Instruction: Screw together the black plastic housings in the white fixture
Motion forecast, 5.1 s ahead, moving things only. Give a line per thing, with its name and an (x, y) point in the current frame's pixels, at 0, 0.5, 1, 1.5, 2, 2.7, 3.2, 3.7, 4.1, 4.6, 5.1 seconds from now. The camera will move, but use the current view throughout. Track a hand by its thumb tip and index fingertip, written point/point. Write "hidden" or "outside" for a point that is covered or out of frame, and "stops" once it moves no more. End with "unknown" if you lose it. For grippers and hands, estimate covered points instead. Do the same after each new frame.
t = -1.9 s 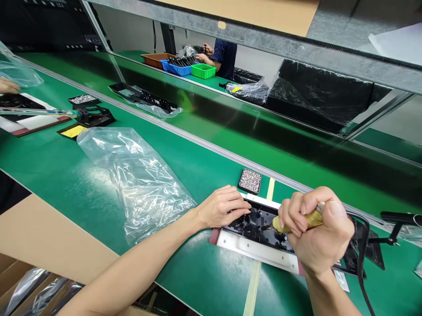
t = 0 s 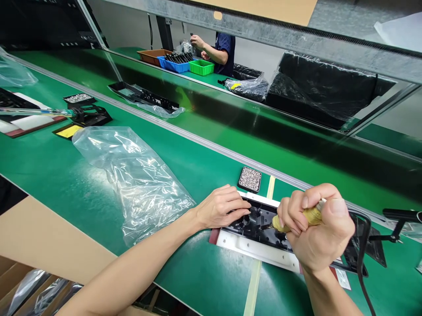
yellow corded electric screwdriver: (310, 217) (309, 219) (309, 223) (311, 224) (310, 225) (312, 225) (311, 224) (314, 226) stops
right hand: (329, 191)/(311, 205) (329, 195)/(303, 214) (326, 198)/(306, 222) (331, 199)/(308, 223) (324, 199)/(305, 225) (334, 199)/(307, 224) (340, 198)/(309, 224) (338, 200)/(310, 228) (339, 204)/(311, 230) (333, 201)/(310, 228) (330, 203)/(313, 229)

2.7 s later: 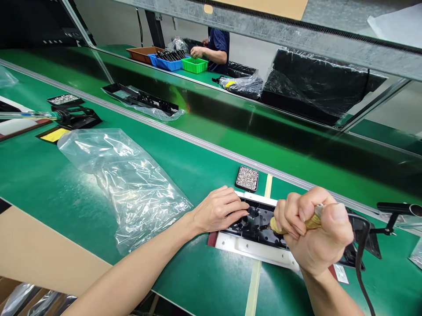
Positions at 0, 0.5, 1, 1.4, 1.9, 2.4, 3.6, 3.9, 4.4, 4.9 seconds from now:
right hand: (331, 196)/(305, 222) (336, 195)/(307, 222) (334, 197)/(308, 225) (335, 201)/(309, 227) (330, 198)/(308, 225) (327, 200)/(311, 226) (326, 201)/(310, 226) (327, 200)/(307, 227) (326, 201)/(308, 228) (325, 204)/(310, 229)

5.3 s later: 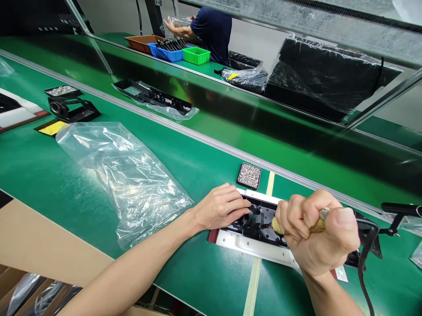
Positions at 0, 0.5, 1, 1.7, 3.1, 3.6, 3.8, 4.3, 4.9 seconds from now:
yellow corded electric screwdriver: (315, 226) (316, 227) (316, 227) (317, 225) (285, 218) (287, 218) (289, 219) (291, 221) (292, 222)
left hand: (249, 211)/(249, 206) (249, 211)/(249, 206) (250, 210)/(250, 206) (250, 210)/(251, 206) (234, 207)/(239, 204) stops
right hand: (331, 202)/(311, 227) (336, 203)/(312, 229) (335, 203)/(314, 229) (335, 200)/(314, 227) (295, 194)/(279, 218) (300, 197)/(282, 220) (301, 196)/(284, 220) (303, 198)/(285, 222) (304, 199)/(286, 223)

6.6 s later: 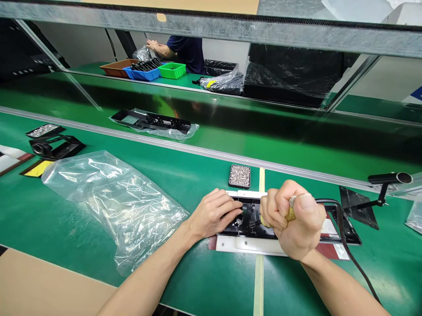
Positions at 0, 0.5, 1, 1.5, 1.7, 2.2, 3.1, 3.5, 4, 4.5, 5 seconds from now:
yellow corded electric screwdriver: (290, 213) (284, 215) (292, 213) (296, 211) (297, 212) (298, 212) stops
left hand: (240, 209)/(243, 206) (235, 211)/(240, 208) (240, 210)/(243, 206) (243, 209)/(245, 206) (245, 209)/(246, 205) stops
right hand: (298, 188)/(286, 215) (290, 191)/(279, 216) (300, 187)/(289, 215) (306, 186)/(294, 213) (308, 185)/(294, 213) (308, 187)/(295, 214) (308, 186)/(297, 215) (309, 187)/(297, 215) stops

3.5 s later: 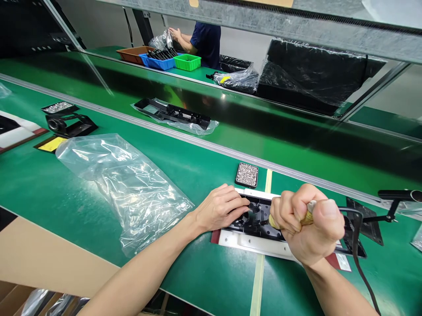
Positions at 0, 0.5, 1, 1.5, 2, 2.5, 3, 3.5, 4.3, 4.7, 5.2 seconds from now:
yellow corded electric screwdriver: (306, 218) (307, 219) (308, 219) (307, 219) (307, 218) (310, 218) (314, 216) (325, 214) (325, 213) (325, 211) (333, 215)
left hand: (248, 209)/(249, 205) (248, 208)/(249, 205) (250, 208)/(249, 204) (248, 208)/(249, 204) (248, 208)/(249, 204) (250, 208)/(250, 203) (253, 208)/(253, 203) (260, 206)/(258, 202) (261, 206)/(259, 203) (260, 207)/(259, 202) (257, 208)/(256, 203)
right hand: (320, 193)/(302, 220) (319, 193)/(303, 221) (320, 196)/(305, 223) (321, 195)/(303, 221) (321, 196)/(301, 220) (318, 195)/(305, 220) (327, 192)/(312, 218) (343, 189)/(324, 218) (345, 187)/(325, 215) (341, 184)/(324, 213) (354, 193)/(335, 218)

